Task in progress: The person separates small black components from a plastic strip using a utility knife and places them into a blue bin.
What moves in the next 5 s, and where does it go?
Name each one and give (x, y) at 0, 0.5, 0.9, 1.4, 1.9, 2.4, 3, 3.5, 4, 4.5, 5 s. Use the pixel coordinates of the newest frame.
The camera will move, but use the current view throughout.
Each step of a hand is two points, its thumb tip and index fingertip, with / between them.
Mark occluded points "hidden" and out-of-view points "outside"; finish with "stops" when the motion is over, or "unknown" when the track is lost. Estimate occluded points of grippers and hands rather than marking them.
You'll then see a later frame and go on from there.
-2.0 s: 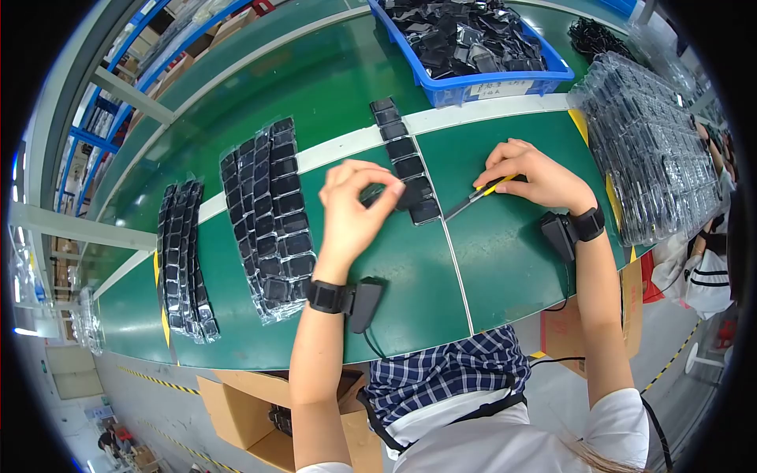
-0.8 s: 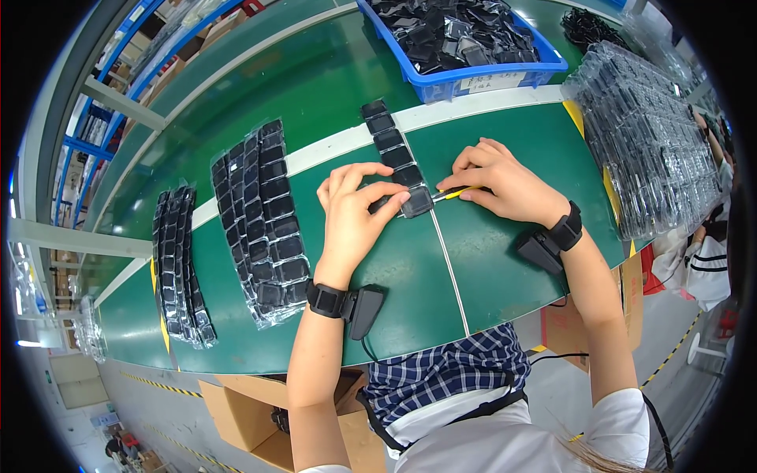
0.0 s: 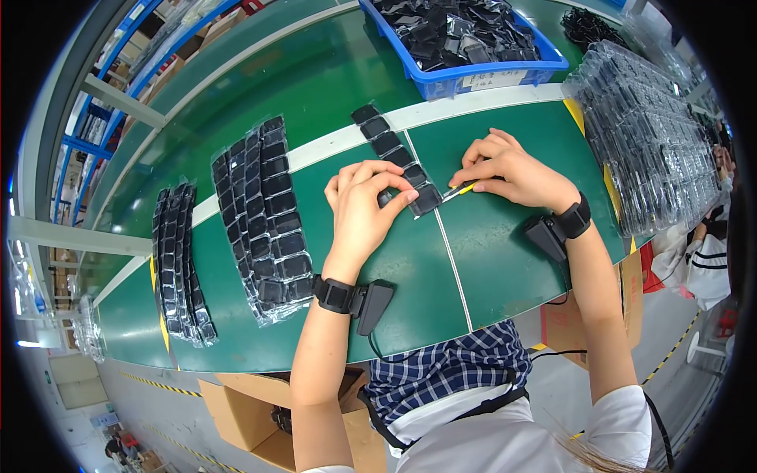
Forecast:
yellow utility knife: (460, 190) (457, 192) (466, 175) (445, 174) (450, 191) (441, 191) (461, 180) (446, 176) (448, 192) (445, 193) (462, 189)
plastic strip of black components: (396, 158) (401, 157) (395, 157) (397, 155) (400, 161) (400, 161) (400, 162) (401, 163) (401, 169) stops
left hand: (413, 198)/(405, 191) (412, 199)/(404, 193) (375, 187)/(369, 183) (408, 224)/(404, 197) (406, 196)/(403, 187) (405, 195)/(402, 188) (370, 183)/(365, 177) (406, 223)/(404, 201) (402, 201)/(398, 192) (404, 200)/(397, 195) (400, 195)/(393, 192)
right hand: (478, 190)/(456, 187) (473, 192)/(453, 189) (486, 176)/(469, 170) (470, 180)/(449, 165) (465, 194)/(446, 188) (456, 192)/(436, 187) (480, 180)/(459, 173) (469, 180)/(448, 166) (465, 193)/(446, 188) (459, 192)/(440, 189) (477, 184)/(459, 183)

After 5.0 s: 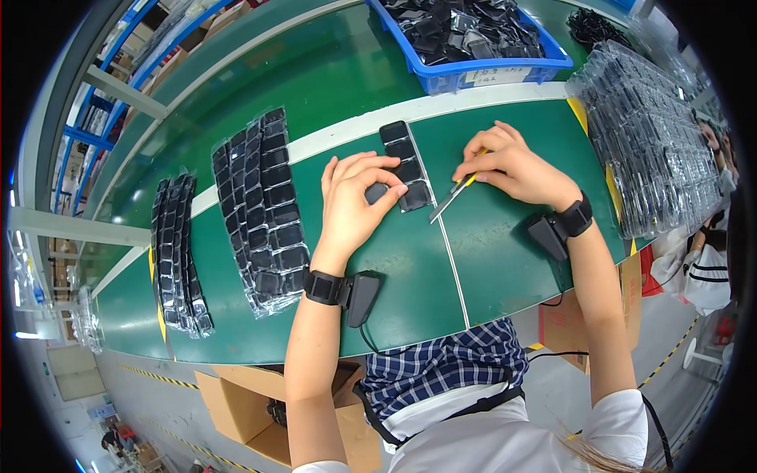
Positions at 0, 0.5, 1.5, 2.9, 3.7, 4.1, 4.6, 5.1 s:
yellow utility knife: (462, 184) (447, 168) (456, 190) (455, 175) (458, 189) (459, 193) (450, 194) (473, 182)
plastic strip of black components: (405, 164) (404, 166) (412, 180) (409, 183) (417, 188) stops
left hand: (400, 189)/(393, 186) (362, 191)/(355, 184) (407, 194)/(406, 186) (364, 181)/(358, 178) (407, 200)/(409, 193) (408, 200)/(403, 189) (411, 202)/(402, 195) (397, 191)/(389, 187)
right hand: (478, 180)/(460, 179) (476, 171)/(456, 159) (474, 194)/(451, 188) (477, 177)/(458, 169) (473, 194)/(452, 185) (474, 199)/(452, 191) (464, 197)/(444, 191) (491, 186)/(472, 179)

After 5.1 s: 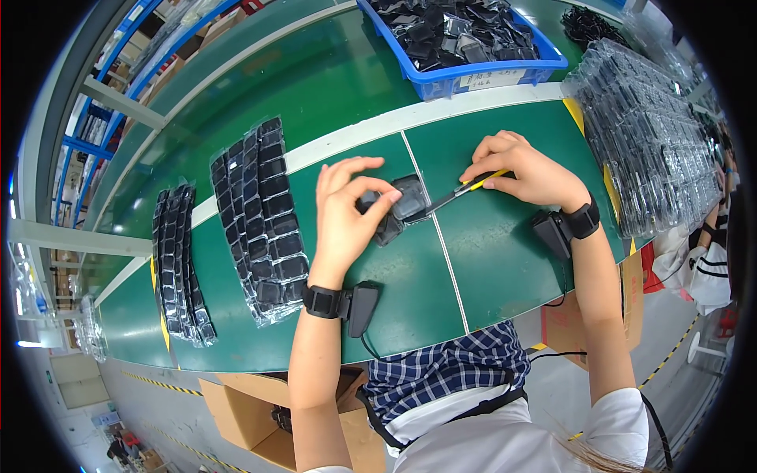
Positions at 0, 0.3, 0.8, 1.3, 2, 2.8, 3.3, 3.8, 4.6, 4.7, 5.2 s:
yellow utility knife: (470, 187) (456, 178) (451, 189) (451, 195) (458, 195) (469, 186) stops
plastic strip of black components: (410, 197) (411, 198) (415, 195) (416, 203) (421, 206) (417, 207) (381, 220) hidden hidden hidden hidden
bunch of cut black components: (381, 218) (381, 218) (381, 218) (381, 218) (381, 218) (381, 218) (385, 216) (381, 216) (361, 201) (359, 201) (390, 246)
left hand: (394, 198)/(385, 194) (368, 205)/(362, 190) (408, 222)/(413, 207) (406, 204)/(403, 193) (413, 207)/(407, 199) (418, 220)/(408, 202) (380, 235)/(370, 220) (377, 219)/(350, 188) (360, 198)/(346, 172) (353, 199)/(344, 174) (387, 250)/(382, 218)
right hand: (487, 190)/(468, 184) (477, 184)/(456, 173) (470, 192)/(450, 184) (470, 199)/(448, 193) (476, 194)/(454, 190) unknown

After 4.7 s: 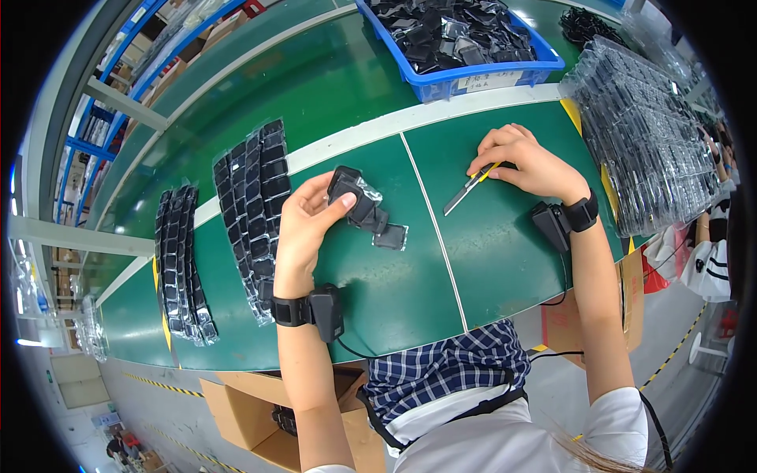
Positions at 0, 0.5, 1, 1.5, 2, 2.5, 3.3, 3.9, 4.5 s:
yellow utility knife: (473, 182) (472, 183) (474, 181) (469, 183) (461, 188) (464, 185) (459, 167) (431, 205) (439, 207)
bunch of cut black components: (358, 200) (387, 244) (385, 246) (375, 185) (425, 10) hidden hidden hidden hidden
plastic strip of black components: hidden hidden hidden hidden hidden hidden (378, 169) (378, 145) (383, 148)
left hand: (353, 199)/(344, 175) (387, 250)/(382, 218) (388, 249)/(378, 217) (366, 178)/(355, 160) outside/(416, 6) (293, 156)/(290, 134) (388, 220)/(381, 185) (410, 242)/(420, 223) (400, 210)/(398, 196)
right hand: (493, 178)/(476, 173) (493, 176)/(475, 173) (490, 177)/(473, 175) (486, 179)/(471, 178) (475, 188)/(460, 183) (481, 182)/(467, 180) (482, 173)/(461, 160) (458, 206)/(435, 195) (457, 208)/(436, 203)

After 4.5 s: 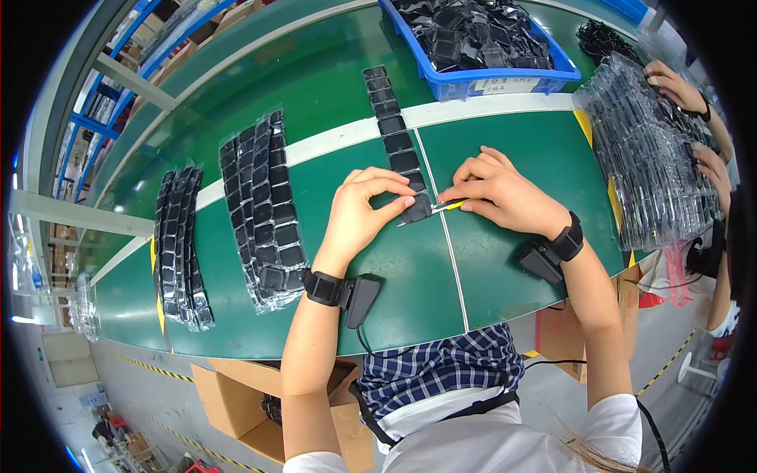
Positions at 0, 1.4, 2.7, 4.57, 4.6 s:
yellow utility knife: (448, 206) (445, 181) (463, 200) (441, 194) (441, 194)
left hand: (409, 206)/(408, 192) (403, 231)/(406, 200) (408, 199)/(400, 193) stops
right hand: (466, 209)/(446, 201) (472, 186)/(451, 170) (476, 192)/(462, 191) (456, 197)/(437, 190) (457, 195)/(438, 189)

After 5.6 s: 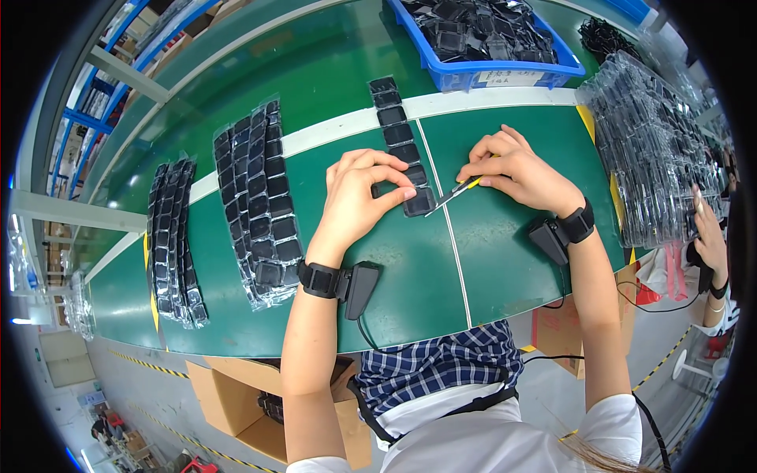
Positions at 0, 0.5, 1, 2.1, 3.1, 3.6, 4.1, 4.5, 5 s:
yellow utility knife: (464, 187) (469, 180) (445, 174) (440, 189) (438, 176) (443, 190) (442, 193) (435, 186) (443, 186)
left hand: (408, 195)/(403, 186) (378, 181)/(373, 174) (376, 204)/(372, 183) (404, 193)/(398, 183) (368, 200)/(365, 184) (397, 203)/(397, 193) (397, 193)/(393, 183) (393, 190)/(391, 180) (401, 190)/(396, 184)
right hand: (485, 184)/(466, 178) (490, 179)/(472, 173) (470, 180)/(449, 165) (454, 192)/(437, 185) (462, 181)/(441, 168) (459, 192)/(440, 183) (457, 196)/(439, 187) (451, 186)/(432, 181) (460, 185)/(440, 182)

